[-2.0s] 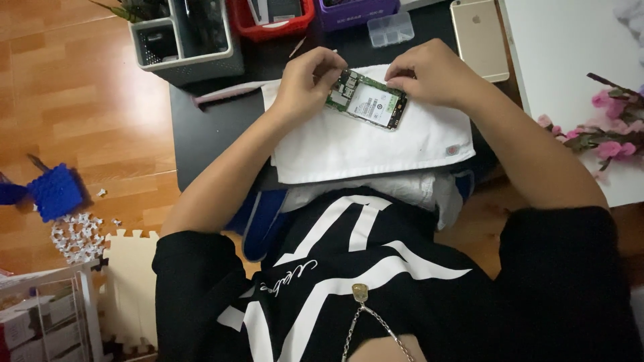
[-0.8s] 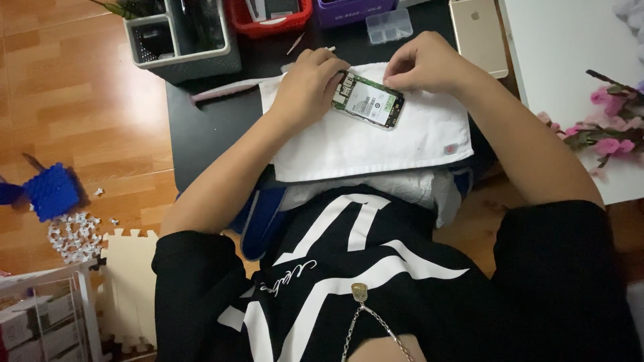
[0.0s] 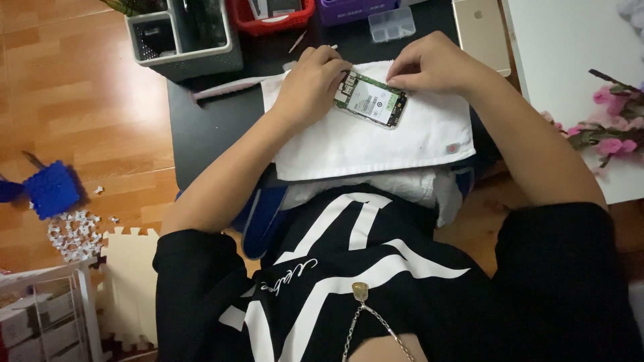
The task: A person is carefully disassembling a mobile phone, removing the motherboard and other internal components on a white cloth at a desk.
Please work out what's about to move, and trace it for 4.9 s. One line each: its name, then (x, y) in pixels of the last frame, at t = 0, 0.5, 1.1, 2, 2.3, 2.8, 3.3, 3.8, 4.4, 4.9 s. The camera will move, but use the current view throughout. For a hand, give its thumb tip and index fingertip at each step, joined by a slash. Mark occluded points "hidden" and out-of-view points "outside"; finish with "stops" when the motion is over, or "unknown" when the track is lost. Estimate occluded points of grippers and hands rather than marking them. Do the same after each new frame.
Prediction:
green phone motherboard: (348, 85) (349, 84) (343, 81) (334, 75) stops
left hand: (341, 74)/(349, 66) (342, 77)/(350, 65) (382, 84)/(385, 80) (372, 83)/(383, 83) (374, 80)/(381, 82) (376, 81)/(384, 83) (372, 84)/(380, 90) (377, 88)/(379, 94) (371, 90)/(371, 101) (369, 91)/(371, 102)

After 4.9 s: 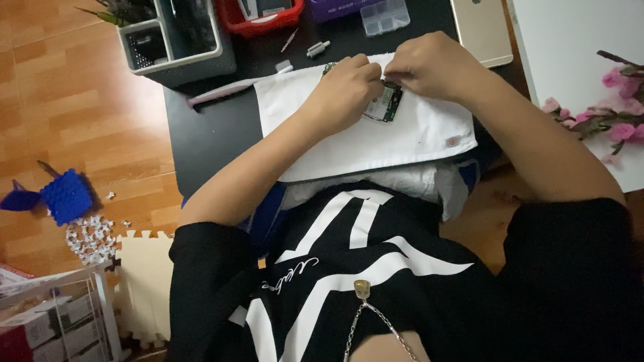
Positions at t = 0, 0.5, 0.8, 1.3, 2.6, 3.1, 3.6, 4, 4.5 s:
thin black tweezers: hidden hidden hidden hidden hidden hidden hidden (431, 30) (452, 82)
left hand: (361, 88)/(364, 99) (367, 88)/(363, 101) (365, 87)/(362, 102) (363, 89)/(363, 103) (385, 112)/(378, 84) (381, 112)/(378, 94) (380, 111)/(372, 102) (386, 106)/(366, 104) (385, 107)/(365, 107)
right hand: (392, 78)/(391, 82) (401, 77)/(390, 78) (401, 74)/(392, 80) (399, 76)/(398, 84) (194, 36)/(188, 39) unknown

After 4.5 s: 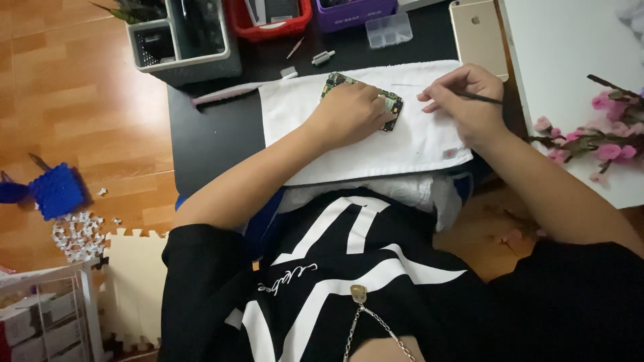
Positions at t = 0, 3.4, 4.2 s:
thin black tweezers: (458, 94) hidden (475, 102)
right hand: (428, 87)/(436, 88) outside (433, 96)/(426, 100)

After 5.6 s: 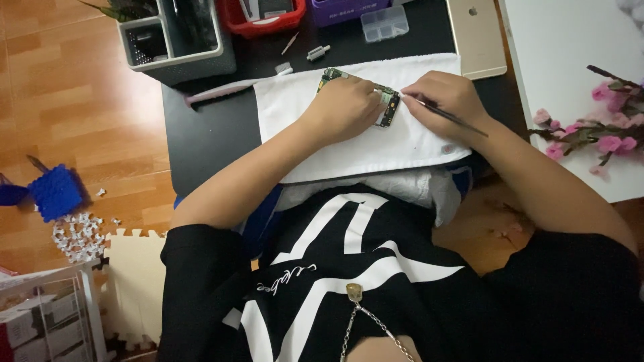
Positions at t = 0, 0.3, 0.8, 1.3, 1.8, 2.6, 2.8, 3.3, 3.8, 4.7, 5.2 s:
green phone motherboard: (330, 75) (330, 75) (330, 75) (330, 75) (330, 75) (330, 75) (330, 75) (330, 75) (330, 75) (330, 75) (343, 91)
opened phone chassis with white label: (384, 105) (384, 105) (384, 105) (384, 105) (384, 105) (384, 105) (384, 105) (384, 105) (384, 105) (384, 105) (364, 103)
thin black tweezers: (441, 113) (437, 116) (435, 120) (445, 105) (431, 130) (446, 125) (441, 107) hidden hidden hidden hidden
left hand: (375, 105)/(372, 103) (374, 105)/(370, 105) (377, 104)/(372, 104) (382, 103)/(362, 109) (378, 104)/(371, 105) (387, 94)/(385, 95) (384, 98)/(386, 100) outside outside outside (349, 122)/(346, 74)
right hand: (404, 94)/(402, 93) (403, 94)/(404, 98) (406, 89)/(411, 99) (403, 88)/(404, 94) (399, 96)/(400, 100) (398, 108)/(397, 109) (401, 106)/(402, 105) (393, 124)/(393, 81) (390, 125)/(393, 83) (387, 128)/(391, 84) (391, 127)/(390, 90)

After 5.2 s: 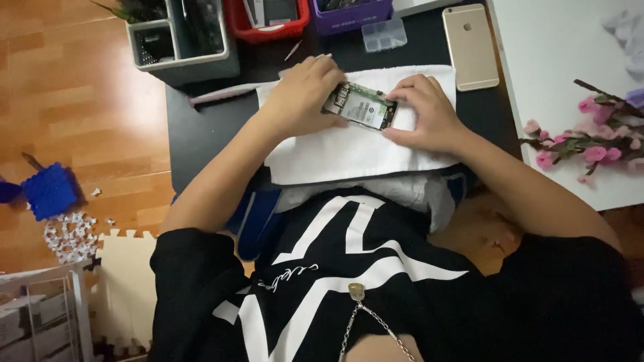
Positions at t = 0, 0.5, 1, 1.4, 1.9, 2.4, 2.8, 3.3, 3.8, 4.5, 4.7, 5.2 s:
green phone motherboard: (341, 96) (340, 96) (334, 97) (334, 98) (333, 91) (337, 91) (338, 89) (341, 89) (346, 102) (349, 110) (342, 99) (338, 90)
opened phone chassis with white label: (361, 105) (360, 107) (356, 107) (356, 108) (357, 105) (359, 105) (360, 106) (362, 106) (366, 107) (368, 109) (349, 110) (349, 110)
left hand: (346, 126)/(344, 80) (345, 114)/(346, 84) (334, 82)/(343, 78) (339, 82)/(344, 81) (335, 72)/(339, 67) (333, 72)/(339, 66) (332, 73)/(339, 65) (333, 78)/(340, 66) (346, 89)/(351, 80) (356, 98)/(360, 87) (346, 83)/(345, 77) (340, 77)/(340, 61)
right hand: (386, 132)/(386, 97) (394, 113)/(394, 105) (394, 114)/(390, 110) (394, 113)/(390, 110) (386, 129)/(383, 108) (386, 129)/(383, 109) (386, 129)/(383, 113) (385, 128)/(381, 113) (380, 132)/(375, 133) (380, 129)/(383, 125) (396, 114)/(397, 115) (381, 146)/(383, 145)

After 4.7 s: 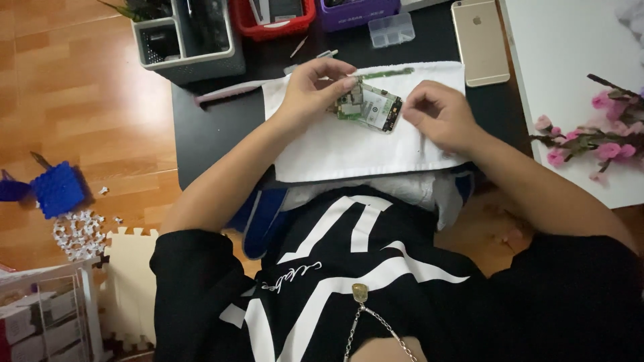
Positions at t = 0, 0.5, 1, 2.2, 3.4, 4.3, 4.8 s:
green phone motherboard: (351, 97) (348, 88) (325, 62) (328, 47) (334, 36) stops
left hand: (354, 81)/(353, 74) (348, 74)/(348, 58) (321, 46)/(315, 30) (313, 46)/(310, 23) (319, 56)/(324, 45) (320, 56)/(324, 49) (321, 57)/(322, 57)
right hand: (404, 112)/(405, 112) (389, 144)/(391, 143) (387, 107)/(382, 105) (353, 56)/(355, 78) (346, 67)/(352, 80) (340, 74)/(345, 87) (340, 74)/(348, 87)

